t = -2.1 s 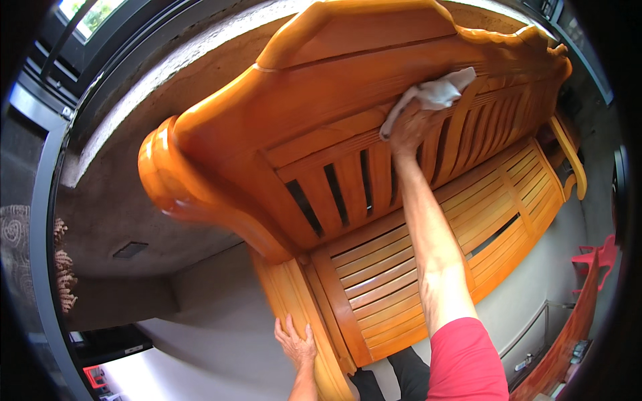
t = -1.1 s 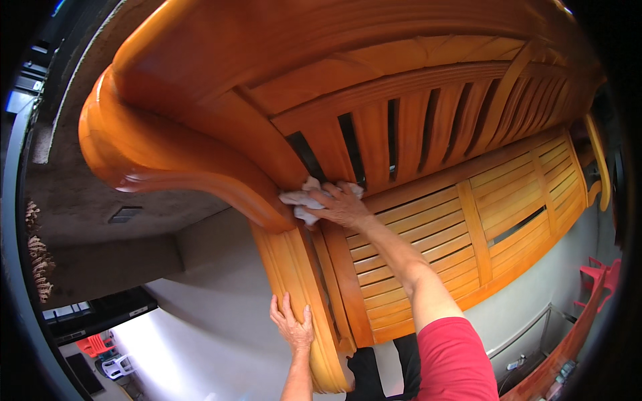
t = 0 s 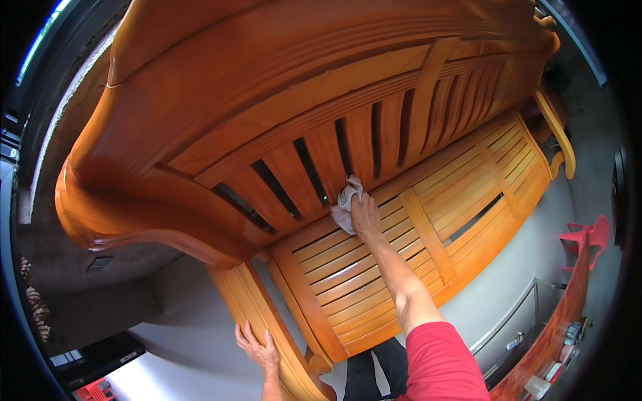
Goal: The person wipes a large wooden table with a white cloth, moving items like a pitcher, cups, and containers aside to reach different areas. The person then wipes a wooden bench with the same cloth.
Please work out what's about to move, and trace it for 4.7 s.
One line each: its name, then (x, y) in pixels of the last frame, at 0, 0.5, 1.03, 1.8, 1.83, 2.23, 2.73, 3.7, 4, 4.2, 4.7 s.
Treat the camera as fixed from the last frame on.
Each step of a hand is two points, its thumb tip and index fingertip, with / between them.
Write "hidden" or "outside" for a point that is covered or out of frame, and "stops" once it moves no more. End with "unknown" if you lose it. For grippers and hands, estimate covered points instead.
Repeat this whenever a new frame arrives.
white cloth: (346, 206) (414, 134) (293, 229) (266, 320) (268, 325) (320, 395) (346, 99) (510, 4) (520, 24) (482, 16) (477, 12)
left hand: (268, 333)/(248, 322) (267, 333)/(246, 322) (269, 334)/(247, 324) (263, 334)/(242, 321) (261, 334)/(242, 320) (287, 343)/(258, 331) (287, 324)/(253, 312) (359, 44)/outside (359, 47)/outside (371, 40)/outside (397, 27)/outside
right hand: (358, 209)/(359, 195) (409, 137)/(410, 133) (291, 230)/(306, 221) (272, 337)/(261, 327) (275, 345)/(265, 336) (329, 397)/(312, 399) (364, 162)/(331, 109) (514, 3)/outside (513, 19)/(524, 19) (467, 20)/(487, 15) (466, 25)/(485, 5)

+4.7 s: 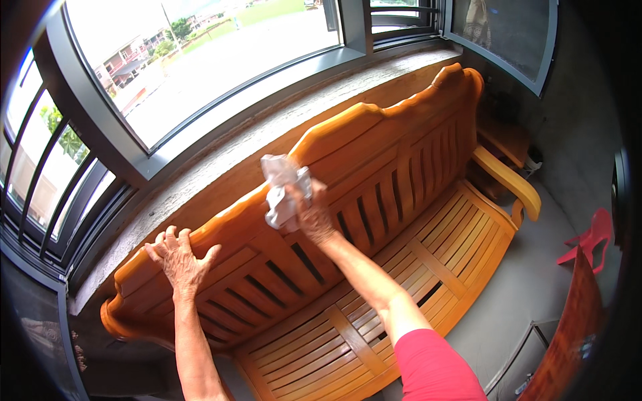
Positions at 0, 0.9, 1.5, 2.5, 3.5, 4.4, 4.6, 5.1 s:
white cloth: (284, 190) (427, 81) (457, 91) (447, 123) (430, 149) (403, 222) (404, 206) (389, 142)
left hand: (216, 250)/(186, 234) (392, 136)/(383, 102) (398, 130)/(390, 118) (389, 133)/(382, 114) (384, 131)/(378, 110) (387, 129)/(381, 106) (388, 129)/(382, 110) (383, 118)/(388, 92)
right hand: (282, 205)/(282, 185) (434, 79)/(436, 81) (464, 84)/(460, 91) (447, 127)/(453, 116) (422, 156)/(430, 148) (409, 218)/(411, 217) (406, 203)/(404, 202) (389, 142)/(398, 131)

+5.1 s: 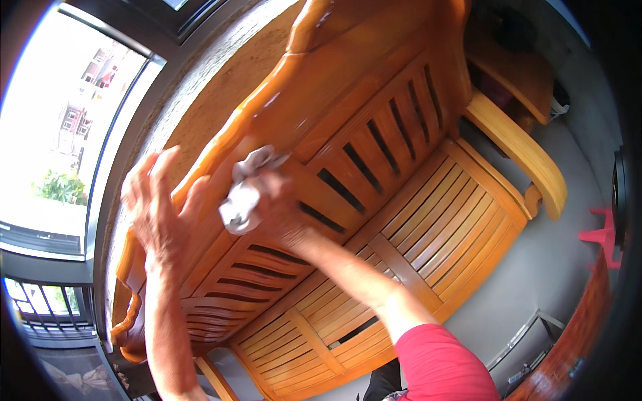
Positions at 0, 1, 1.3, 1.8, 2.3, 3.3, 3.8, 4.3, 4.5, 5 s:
white cloth: (246, 190) (348, 199) (366, 230) (282, 247) (226, 206) (506, 130) (526, 166) (489, 140) (470, 116) (517, 166)
left hand: (199, 182)/(175, 148) (132, 250)/(110, 241) (132, 243)/(112, 234) (153, 233)/(128, 229) (170, 225)/(140, 220) (183, 186)/(137, 167) (265, 127)/(236, 109) (252, 145)/(227, 123) (245, 144)/(217, 121) (221, 139)/(194, 122)
right hand: (252, 184)/(264, 159) (340, 206)/(356, 192) (366, 225)/(374, 222) (286, 243)/(289, 236) (217, 214)/(222, 200) (521, 128)/(516, 121) (536, 174)/(538, 151) (497, 150)/(498, 126) (472, 124)/(473, 100) (521, 176)/(523, 155)

